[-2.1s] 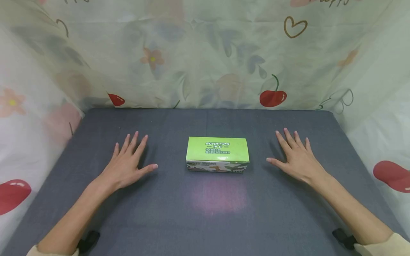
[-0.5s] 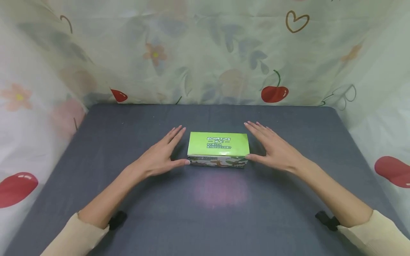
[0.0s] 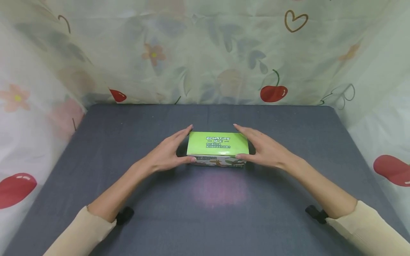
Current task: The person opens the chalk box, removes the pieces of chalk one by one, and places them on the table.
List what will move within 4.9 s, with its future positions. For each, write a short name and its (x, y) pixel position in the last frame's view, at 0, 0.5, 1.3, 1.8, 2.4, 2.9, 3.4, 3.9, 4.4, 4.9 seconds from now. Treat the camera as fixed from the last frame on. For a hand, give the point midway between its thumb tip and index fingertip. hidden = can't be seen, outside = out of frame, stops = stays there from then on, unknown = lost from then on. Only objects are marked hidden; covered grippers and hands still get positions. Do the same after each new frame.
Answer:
right hand: (234, 141) (232, 144) (232, 144) (232, 143) (233, 140) (234, 137) (243, 141) (248, 140) (249, 136) (248, 137)

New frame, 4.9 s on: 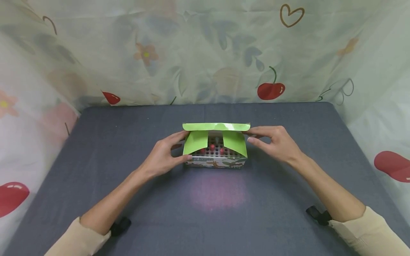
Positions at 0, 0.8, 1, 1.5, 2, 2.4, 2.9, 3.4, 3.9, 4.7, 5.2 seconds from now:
left hand: (192, 143) (193, 143) (194, 143) (193, 143) (193, 143) (194, 143) (194, 141) (190, 138) (186, 134) (180, 135) (176, 139)
right hand: (246, 136) (240, 139) (239, 140) (238, 141) (238, 143) (237, 143) (237, 143) (242, 140) (248, 135) (253, 137) (256, 141)

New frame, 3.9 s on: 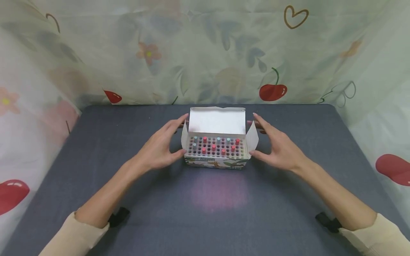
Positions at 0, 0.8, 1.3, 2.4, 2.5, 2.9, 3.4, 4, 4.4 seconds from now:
left hand: (188, 134) (182, 135) (177, 139) (182, 147) (183, 146) (187, 143) (193, 144) stops
right hand: (250, 135) (256, 138) (258, 141) (253, 147) (253, 148) (252, 143) (241, 141) (236, 142) (235, 140)

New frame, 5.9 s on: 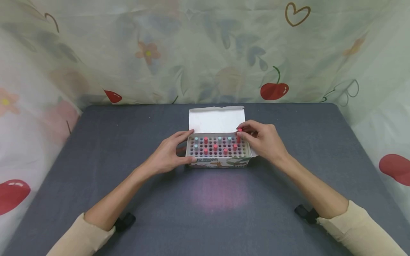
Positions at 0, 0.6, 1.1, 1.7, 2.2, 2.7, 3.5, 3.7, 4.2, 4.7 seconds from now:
red chalk stick: (239, 137) (240, 135) (236, 140) (226, 153) (218, 163) (212, 173) (205, 189) (204, 190) stops
right hand: (237, 133) (237, 128) (234, 130) (225, 143) (217, 152) (211, 161) (204, 176) (203, 177) (204, 178) (207, 180)

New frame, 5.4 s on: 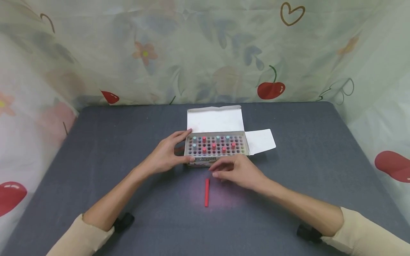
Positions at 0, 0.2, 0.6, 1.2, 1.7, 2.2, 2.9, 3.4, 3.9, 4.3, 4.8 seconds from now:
right hand: (211, 171) (214, 167) (221, 159) (232, 146) (235, 142) (232, 145) (230, 147) (231, 145) (231, 140) (232, 134) (231, 131)

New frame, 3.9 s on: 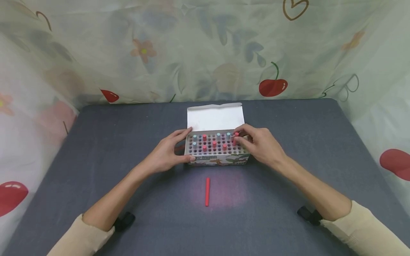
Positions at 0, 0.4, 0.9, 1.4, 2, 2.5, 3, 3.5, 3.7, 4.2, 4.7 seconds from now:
red chalk stick: (235, 139) (235, 137) (236, 138) (233, 146) (228, 159) (224, 169) (221, 177) (216, 184) (215, 187) (214, 191) (210, 191)
right hand: (233, 139) (233, 132) (233, 130) (230, 137) (225, 149) (221, 159) (218, 166) (214, 173) (213, 175) stops

